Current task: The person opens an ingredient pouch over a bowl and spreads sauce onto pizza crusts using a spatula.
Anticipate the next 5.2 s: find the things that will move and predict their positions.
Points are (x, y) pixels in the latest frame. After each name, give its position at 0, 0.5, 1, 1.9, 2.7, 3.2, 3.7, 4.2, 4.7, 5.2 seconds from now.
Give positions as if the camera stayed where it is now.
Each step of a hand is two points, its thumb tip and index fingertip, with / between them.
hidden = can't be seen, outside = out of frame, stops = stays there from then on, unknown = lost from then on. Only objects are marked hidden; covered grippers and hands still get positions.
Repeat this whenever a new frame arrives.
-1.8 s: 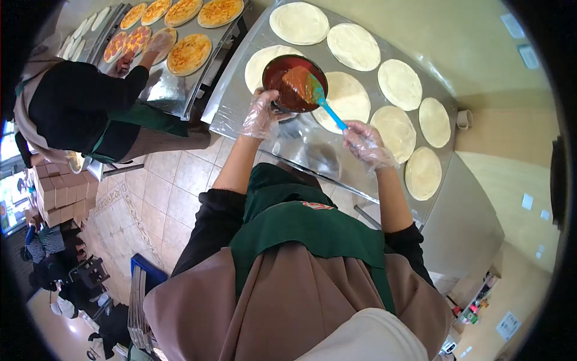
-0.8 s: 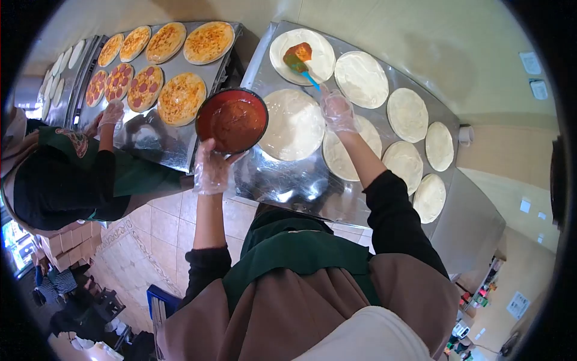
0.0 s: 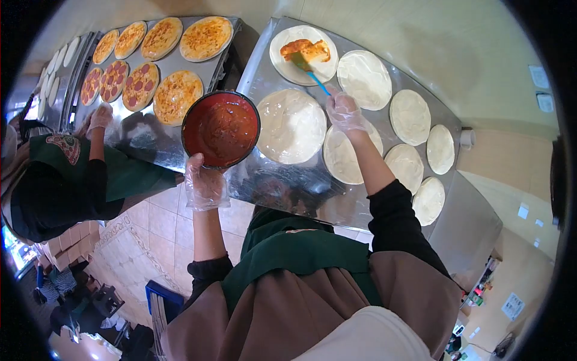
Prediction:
black and red sauce bowl: (221, 129) (221, 135) (220, 141) (220, 154) (228, 158) (228, 158) (229, 160) (227, 158) (221, 160) (212, 167)
blue silicone spatula: (313, 76) (304, 64) (315, 48) (319, 62) (341, 53) (347, 73) (328, 96) (329, 100) (328, 85) (301, 55)
left hand: (200, 156)/(202, 132) (197, 164)/(200, 137) (198, 170)/(199, 144) (200, 185)/(199, 159) (208, 190)/(207, 161) (207, 191)/(208, 161) (208, 192)/(208, 163) (205, 193)/(205, 162) (198, 195)/(198, 165) (193, 201)/(190, 171)
right hand: (333, 100)/(331, 88) (323, 83)/(318, 73) (331, 69)/(327, 62) (346, 77)/(338, 72) (355, 67)/(353, 60) (370, 93)/(366, 88) (352, 113)/(349, 106) (340, 112)/(338, 109) (339, 108)/(339, 100) (314, 70)/(314, 65)

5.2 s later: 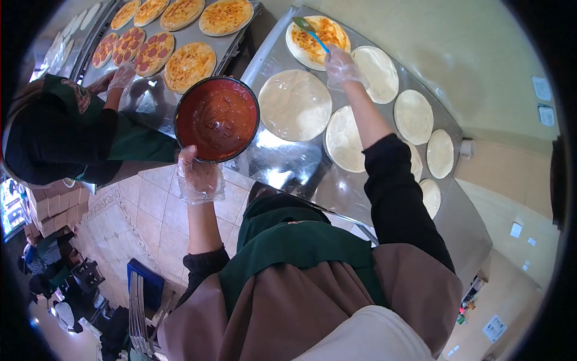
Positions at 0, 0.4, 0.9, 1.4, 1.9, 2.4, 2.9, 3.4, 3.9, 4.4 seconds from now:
black and red sauce bowl: (217, 119) (207, 123) (214, 118) (212, 116) (215, 110) (209, 109) (211, 105) (213, 94) (226, 87) (267, 86)
blue silicone spatula: (316, 39) (337, 73) (341, 74) (319, 60) (325, 82) (334, 78) (353, 59) (348, 68) (323, 66) (303, 105)
left hand: (191, 147)/(194, 123) (183, 152)/(188, 127) (187, 145)/(193, 120) (185, 144)/(190, 121) (185, 138)/(194, 113) (180, 135)/(189, 111) (183, 130)/(193, 107) (185, 118)/(194, 95) (200, 104)/(209, 87) (248, 94)/(242, 74)
right hand: (327, 54)/(328, 50) (361, 86)/(356, 79) (360, 85)/(357, 80) (339, 78)/(340, 74) (343, 103)/(343, 98) (350, 100)/(350, 93) (363, 75)/(364, 72) (355, 91)/(357, 87) (342, 98)/(338, 92) (329, 130)/(322, 125)

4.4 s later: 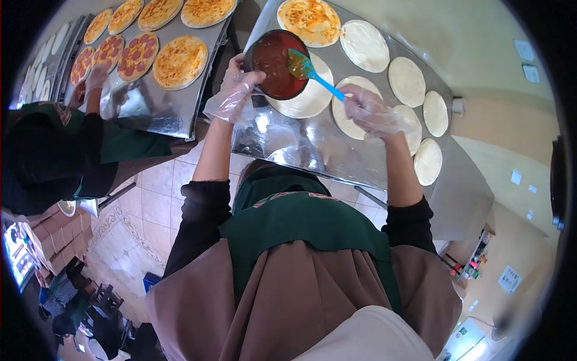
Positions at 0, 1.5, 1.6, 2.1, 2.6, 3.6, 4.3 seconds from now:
black and red sauce bowl: (278, 65) (245, 119) (248, 120) (246, 125) (243, 130) (245, 132) (245, 142)
blue silicone spatula: (317, 79) (330, 96) (330, 95) (311, 99) (298, 94) (316, 96) (306, 93)
left hand: (262, 73)/(248, 57) (233, 146)/(221, 125) (234, 146)/(223, 125) (233, 155)/(221, 132) (231, 161)/(218, 137) (233, 163)/(222, 141) (233, 174)/(220, 151)
right hand: (347, 99)/(338, 96) (348, 122)/(345, 111) (348, 118)/(345, 107) (337, 118)/(331, 110) (324, 110)/(317, 102) (342, 113)/(335, 104) (333, 105)/(327, 97)

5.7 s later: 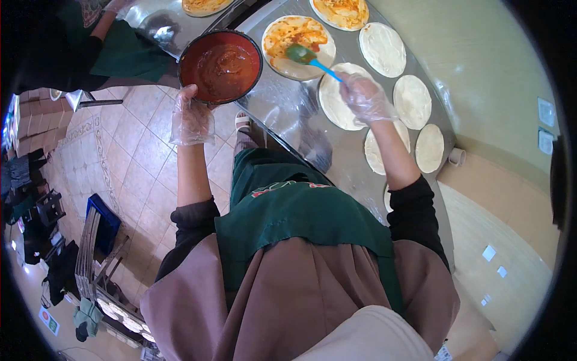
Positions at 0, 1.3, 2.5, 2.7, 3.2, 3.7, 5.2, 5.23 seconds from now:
black and red sauce bowl: (220, 67) (242, 68) (230, 62) (226, 62) (225, 63) (230, 61) (218, 83) (219, 81)
blue silicone spatula: (318, 65) (340, 58) (310, 92) (320, 61) (343, 81) (348, 82) (317, 80) (320, 77)
left hand: (194, 86)/(196, 69) (213, 83)/(216, 68) (202, 79)/(205, 63) (199, 80)/(204, 62) (199, 80)/(201, 65) (205, 78)/(207, 58) (194, 106)/(195, 85) (194, 103)/(196, 82)
right hand: (347, 86)/(341, 79) (356, 77)/(354, 71) (334, 116)/(330, 108) (340, 88)/(338, 81) (366, 100)/(362, 93) (372, 100)/(368, 93) (349, 87)/(344, 83) (350, 85)/(345, 80)

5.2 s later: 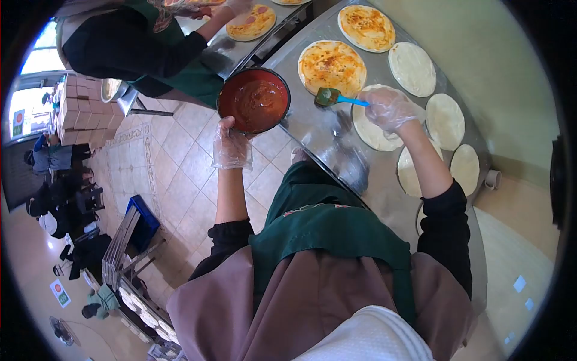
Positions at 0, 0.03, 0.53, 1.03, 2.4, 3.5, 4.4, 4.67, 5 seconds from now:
black and red sauce bowl: (253, 101) (254, 100) (270, 83) (322, 83) (234, 78) (234, 98) (317, 80) (340, 84) (362, 82)
blue silicone spatula: (343, 99) (345, 97) (344, 54) (363, 103) (323, 132) (261, 102) (333, 106) (352, 116) (377, 119)
left hand: (231, 119)/(234, 102) (232, 117)/(235, 100) (243, 93)/(252, 78) (291, 76)/(305, 70) (202, 91)/(215, 77) (217, 110)/(219, 100) (299, 82)/(297, 67) (323, 83)/(320, 70) (346, 79)/(342, 67)
right hand: (372, 106)/(368, 101) (372, 103)/(368, 99) (355, 74)/(355, 70) (371, 133)/(374, 130) (350, 152)/(352, 146) (290, 129)/(287, 120) (345, 137)/(344, 136) (361, 139)/(354, 142) (384, 140)/(374, 140)

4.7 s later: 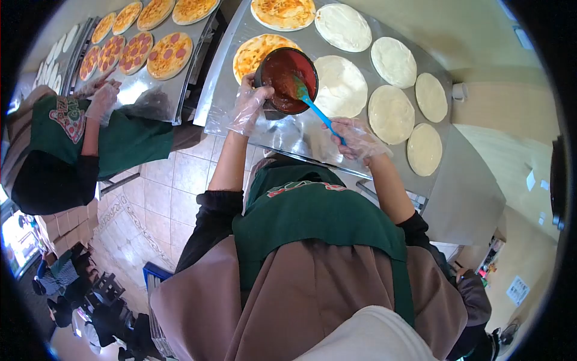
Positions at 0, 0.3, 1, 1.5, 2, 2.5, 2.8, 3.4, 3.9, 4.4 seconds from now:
black and red sauce bowl: (287, 80) (307, 68) (338, 49) (324, 49) (302, 68) (291, 68) (291, 67) (292, 65) (295, 64) (296, 69)
blue silicone spatula: (313, 106) (336, 97) (365, 72) (367, 33) (352, 41) (349, 37) (350, 27) (362, 19) (368, 46) (354, 37)
left hand: (272, 89)/(260, 75) (290, 73)/(280, 61) (325, 49)/(324, 45) (311, 51)/(307, 47) (289, 77)/(285, 67) (277, 80)/(268, 69) (276, 79)/(267, 68) (275, 77)/(267, 68) (276, 75)/(271, 67) (277, 82)/(274, 72)
right hand: (332, 125)/(325, 129) (351, 114)/(342, 118) (377, 91)/(369, 92) (375, 54)/(375, 55) (365, 61)/(365, 58) (364, 56)/(364, 55) (362, 47)/(362, 42) (376, 36)/(375, 33) (389, 62)/(385, 61) (375, 57)/(369, 52)

